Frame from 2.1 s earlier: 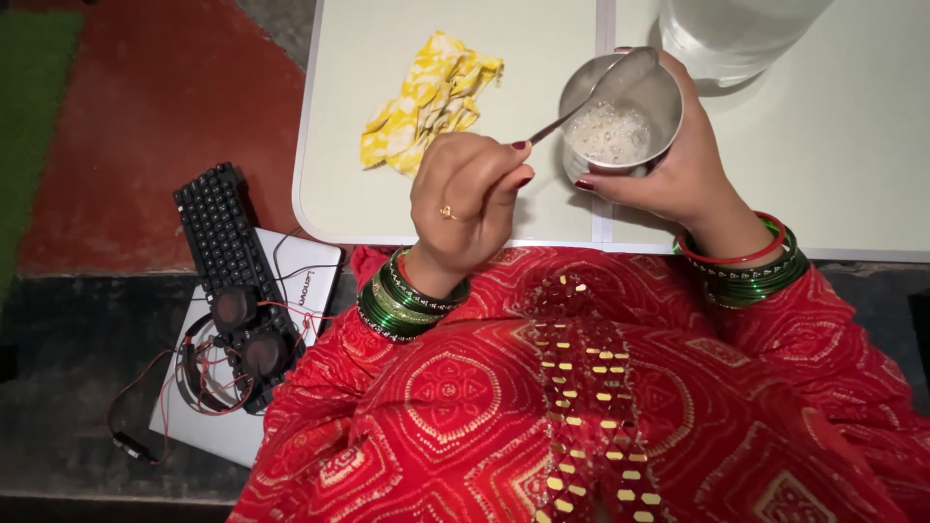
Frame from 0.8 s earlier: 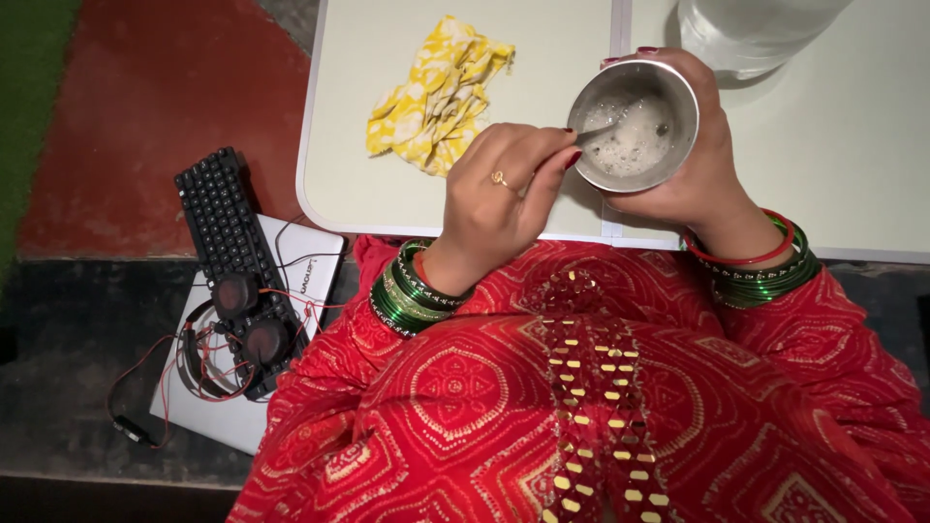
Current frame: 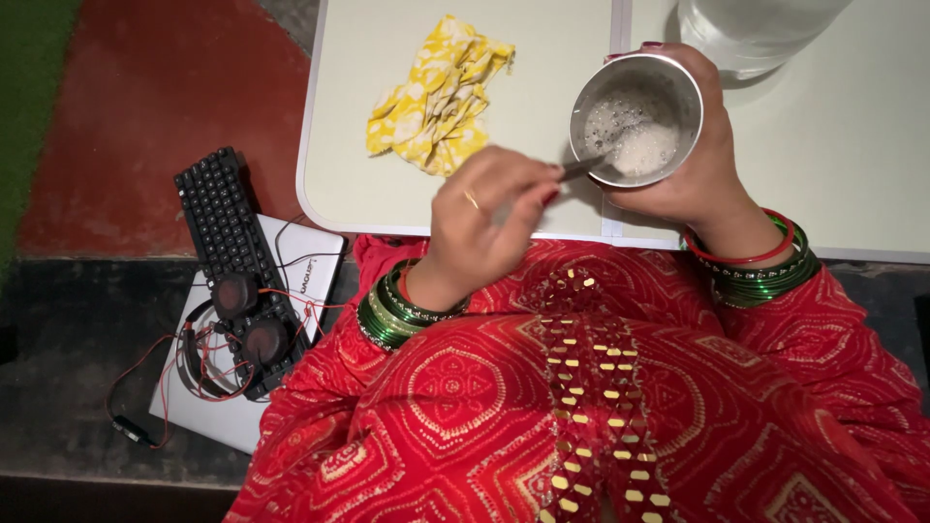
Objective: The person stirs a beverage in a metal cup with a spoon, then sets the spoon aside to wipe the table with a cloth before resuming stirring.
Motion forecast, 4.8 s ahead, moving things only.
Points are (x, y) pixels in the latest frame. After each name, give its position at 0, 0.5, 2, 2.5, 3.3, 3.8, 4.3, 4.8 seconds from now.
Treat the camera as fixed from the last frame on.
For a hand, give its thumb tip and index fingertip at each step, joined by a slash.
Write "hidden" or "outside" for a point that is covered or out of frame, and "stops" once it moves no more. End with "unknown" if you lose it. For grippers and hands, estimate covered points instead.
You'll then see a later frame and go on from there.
metal spoon: (581, 167) (570, 159) (589, 183) (575, 172) (548, 141) (591, 158) (604, 163) (606, 163)
left hand: (545, 185)/(547, 173) (521, 174)/(523, 161) (592, 233)/(564, 207) (550, 203)/(540, 183) (523, 180)/(512, 160) (579, 186)/(578, 162) (582, 203)/(605, 183) (573, 194)/(596, 174)
right hand: (591, 181)/(653, 61) (594, 178)/(654, 57) (581, 194)/(636, 67) (579, 165)/(668, 48) (588, 162)/(665, 59) (577, 188)/(640, 76) (577, 196)/(636, 73) (578, 193)/(642, 77)

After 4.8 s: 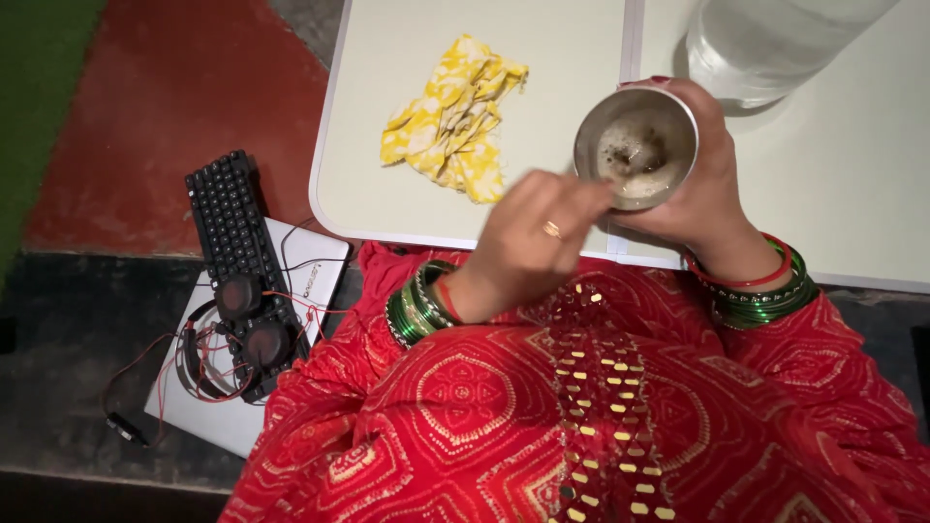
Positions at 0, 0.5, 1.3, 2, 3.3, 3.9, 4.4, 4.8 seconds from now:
metal spoon: (620, 177) (597, 148) (611, 166) (609, 160) (623, 164) (624, 159) (605, 145) (601, 141)
left hand: (585, 206)/(610, 187) (575, 186)/(582, 157) (578, 197)/(597, 170) (571, 204)/(595, 174) (588, 203)/(604, 179) (590, 206)/(606, 185) (575, 186)/(590, 160) (571, 181)/(580, 156)

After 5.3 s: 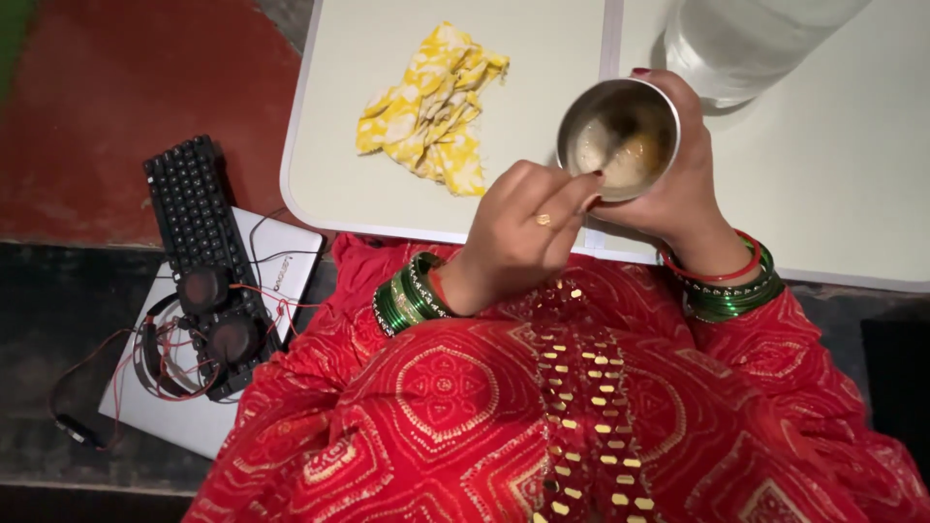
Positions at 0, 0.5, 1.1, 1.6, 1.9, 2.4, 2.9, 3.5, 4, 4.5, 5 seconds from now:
metal spoon: (607, 158) (571, 141) (608, 196) (575, 166) (575, 154) (592, 152) (607, 170) (610, 156) (611, 169) (597, 159) (584, 151)
left hand: (583, 203)/(597, 175) (532, 187)/(542, 168) (578, 234)/(595, 214) (535, 205)/(539, 187) (548, 181)/(554, 157) (562, 193)/(584, 167) (581, 200)/(591, 181) (591, 192)/(606, 181) (589, 199)/(599, 193) (569, 185)/(580, 173) (572, 181)/(573, 170)

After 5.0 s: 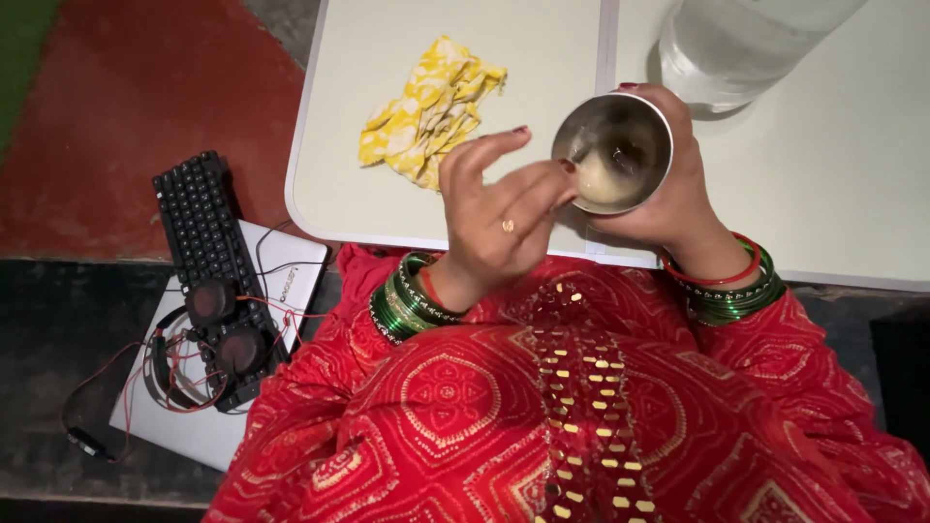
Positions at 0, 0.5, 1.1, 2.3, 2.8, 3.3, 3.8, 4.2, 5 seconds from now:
metal spoon: (577, 158) (579, 155) (597, 178) (593, 167) (594, 177) (613, 177) (605, 176) (612, 173) (597, 166)
left hand: (566, 187)/(567, 176) (564, 184)/(567, 174) (582, 210)/(580, 207) (569, 186)/(573, 178) (573, 200)/(592, 189) (602, 212)/(607, 205) (586, 187)/(589, 172) (586, 195)/(599, 190) (585, 196)/(599, 190)

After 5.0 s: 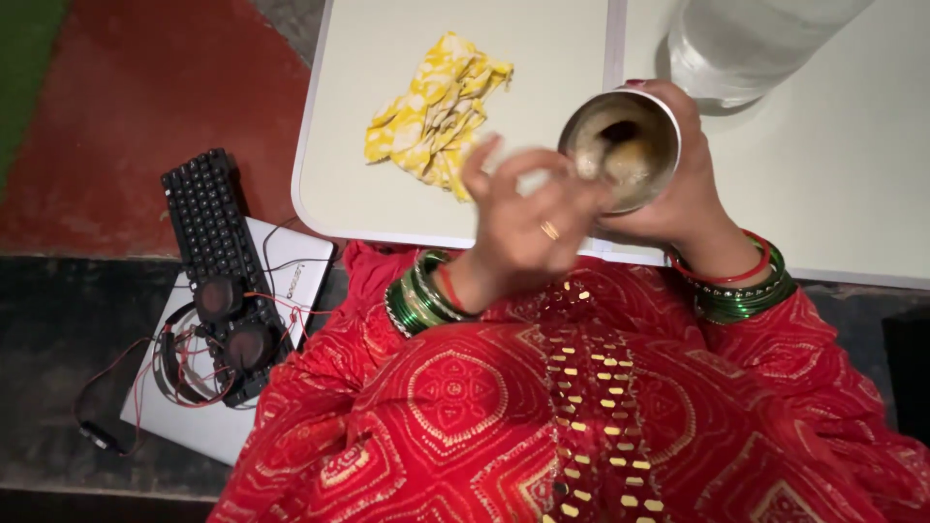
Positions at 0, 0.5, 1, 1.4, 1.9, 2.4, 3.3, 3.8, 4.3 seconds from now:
metal spoon: (603, 164) (620, 176) (621, 170) (611, 168) (626, 170) (615, 169) (626, 170) (615, 162) (607, 162)
left hand: (591, 194)/(605, 188) (620, 205)/(624, 193) (602, 186)/(607, 171) (613, 201)/(615, 192) (604, 195)/(612, 182) (585, 183)/(605, 167) (612, 197)/(625, 190) (600, 191)/(614, 181) (594, 184)/(605, 171)

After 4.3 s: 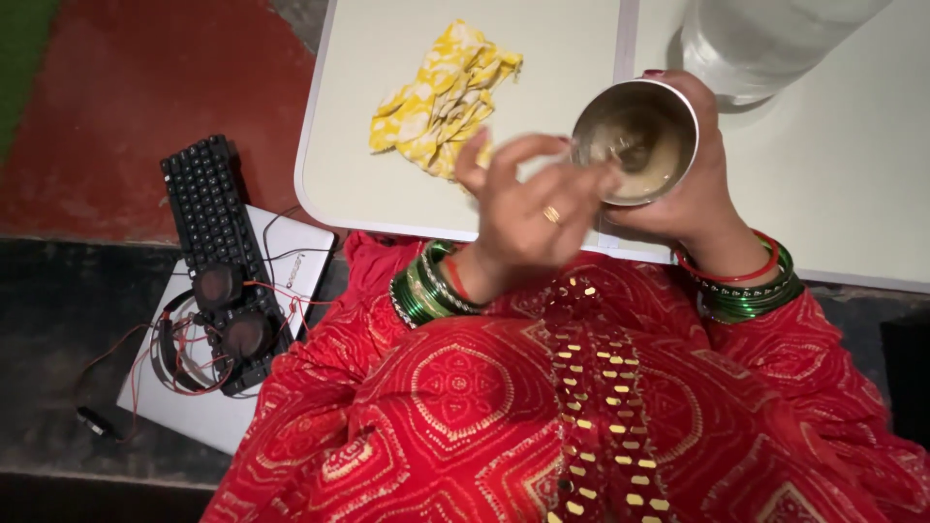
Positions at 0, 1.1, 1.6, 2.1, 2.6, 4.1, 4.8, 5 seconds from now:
metal spoon: (616, 158) (616, 160) (616, 162) (612, 155) (609, 144) (618, 151) (639, 165) (625, 159)
left hand: (602, 181)/(613, 168) (612, 190)/(624, 177) (609, 192)/(622, 185) (598, 186)/(612, 176) (597, 170)/(608, 158) (599, 177)/(619, 165) (622, 196)/(639, 187) (625, 195)/(628, 189)

